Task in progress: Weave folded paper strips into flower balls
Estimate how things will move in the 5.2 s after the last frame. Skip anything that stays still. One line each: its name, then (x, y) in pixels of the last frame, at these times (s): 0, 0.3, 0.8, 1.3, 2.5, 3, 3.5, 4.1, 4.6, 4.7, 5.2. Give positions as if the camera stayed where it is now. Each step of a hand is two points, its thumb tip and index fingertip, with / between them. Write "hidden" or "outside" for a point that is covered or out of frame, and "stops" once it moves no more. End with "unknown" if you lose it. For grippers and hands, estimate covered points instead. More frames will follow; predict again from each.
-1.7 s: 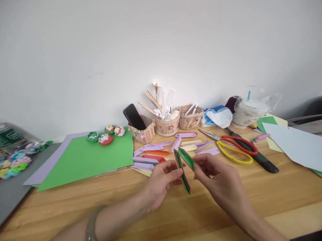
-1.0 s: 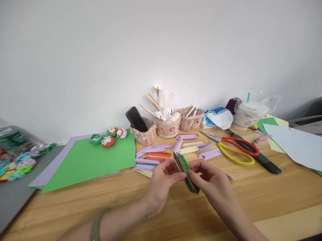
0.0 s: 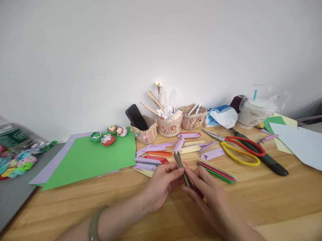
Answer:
bundle of multicolored folded paper strips: (183, 171) (184, 173) (187, 177) (185, 176) (188, 181) (186, 182) (186, 184) (185, 178) (184, 172) (184, 173) (182, 178)
left hand: (188, 169)/(191, 169) (191, 171)/(196, 172) (192, 174)/(193, 168) (194, 177)/(196, 175) (196, 181)/(201, 182) (191, 173)/(192, 181) (191, 174)/(194, 188) (190, 172)/(193, 187) (186, 173)/(190, 187) (189, 175)/(192, 186) (189, 172)/(191, 181)
right hand: (189, 184)/(179, 163) (186, 190)/(177, 168) (194, 201)/(187, 154) (191, 198)/(179, 158) (188, 163)/(192, 159) (187, 163)/(190, 161) (188, 162)/(193, 166) (189, 162)/(189, 158) (191, 165)/(191, 167) (191, 164)/(191, 168) (199, 159)/(198, 162)

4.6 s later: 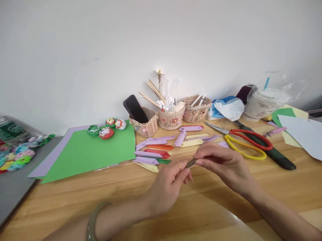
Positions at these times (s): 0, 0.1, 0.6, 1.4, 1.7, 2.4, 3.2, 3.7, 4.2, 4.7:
bundle of multicolored folded paper strips: (187, 167) (187, 168) (184, 173) (181, 171) (182, 171) (183, 167) (178, 161) (188, 171) (185, 172) (185, 174)
green-backed stack of folded paper strips: (226, 166) (226, 166) (226, 166) (219, 165) (218, 163) (187, 161) hidden hidden hidden hidden
left hand: (189, 168)/(193, 183) (192, 170)/(195, 181) (191, 167)/(194, 176) (188, 163)/(192, 166) (189, 164)/(193, 166) (187, 161)/(190, 160) (187, 160)/(188, 166) (197, 170)/(196, 181) (192, 165)/(192, 174) (190, 162)/(200, 176)
right hand: (195, 160)/(195, 162) (195, 159)/(195, 163) (203, 153)/(202, 156) (224, 165)/(222, 167) (223, 163)/(215, 162) (192, 165)/(183, 160) (186, 170)/(178, 173) (188, 160)/(181, 152) (188, 160)/(177, 141) (190, 160)/(182, 150)

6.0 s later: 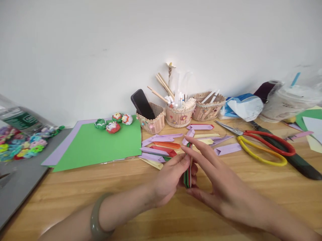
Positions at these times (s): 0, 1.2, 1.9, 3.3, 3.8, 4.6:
bundle of multicolored folded paper strips: (188, 166) (189, 157) (200, 174) (196, 173) (191, 174) (191, 174)
left hand: (194, 153)/(195, 165) (190, 162)/(196, 156) (198, 179)/(202, 171) (195, 175)/(201, 168) (188, 185)/(181, 163) (193, 189)/(182, 163)
right hand: (194, 181)/(181, 149) (210, 161)/(201, 139) (228, 180)/(211, 171) (212, 179)/(199, 172) (214, 182)/(197, 173) (214, 183)/(198, 165)

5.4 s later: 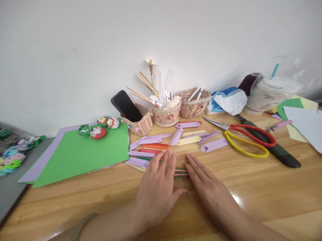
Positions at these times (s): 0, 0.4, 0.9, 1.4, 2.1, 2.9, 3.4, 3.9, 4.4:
bundle of multicolored folded paper strips: (180, 173) (182, 171) (189, 160) (198, 157) (187, 146) (188, 151) (191, 161) (191, 157) (191, 153)
left hand: (183, 187)/(174, 155) (183, 174)/(184, 167) (185, 163)/(184, 163) (201, 159)/(191, 158) (188, 152)/(191, 155) (190, 156)/(191, 159) (197, 162)/(206, 172) (201, 163)/(199, 160) (193, 155)/(190, 167)
right hand: (197, 180)/(184, 164) (198, 178)/(185, 164) (202, 163)/(194, 145) (197, 146)/(202, 159) (185, 141)/(199, 157) (192, 145)/(195, 144) (199, 157)/(188, 146) (191, 155)/(193, 155) (195, 151)/(195, 152)

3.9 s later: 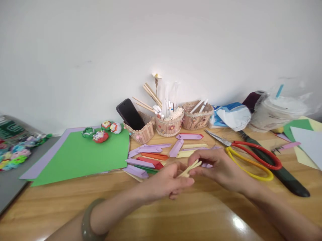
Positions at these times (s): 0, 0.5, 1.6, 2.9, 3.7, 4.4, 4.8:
bundle of multicolored folded paper strips: (187, 172) (188, 168) (178, 136) (197, 129) (198, 128) (198, 128) (201, 131)
left hand: (196, 181)/(196, 176) (189, 170)/(186, 183) (181, 136)/(180, 146) (203, 129)/(202, 134) (204, 127)/(202, 133) (200, 129)/(202, 134) (202, 132)/(202, 135)
right hand: (187, 171)/(189, 170) (191, 167)/(192, 168) (213, 129)/(210, 135) (220, 122)/(219, 129) (216, 119)/(208, 120) (206, 133)/(203, 135) (204, 132)/(205, 143)

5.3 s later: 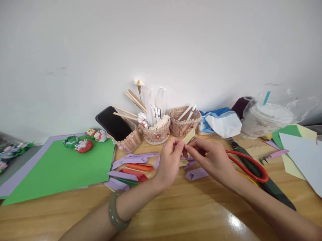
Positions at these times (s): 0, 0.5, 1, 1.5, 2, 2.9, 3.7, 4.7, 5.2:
bundle of multicolored folded paper strips: (185, 142) (198, 149) (200, 164) (187, 146) (185, 141) (188, 148) (185, 145) stops
left hand: (183, 140)/(184, 149) (197, 146)/(192, 155) (199, 162)/(194, 163) (186, 143)/(184, 149) (183, 137)/(180, 143) (183, 133)/(195, 151) (188, 141)/(187, 142) (185, 139)/(185, 146) (187, 139)/(186, 147)
right hand: (185, 147)/(187, 155) (194, 152)/(191, 160) (201, 149)/(203, 154) (191, 150)/(191, 155) (190, 148)/(189, 155) (189, 148)/(193, 156) (191, 148)/(188, 149) (189, 148)/(184, 148) (191, 148)/(188, 148)

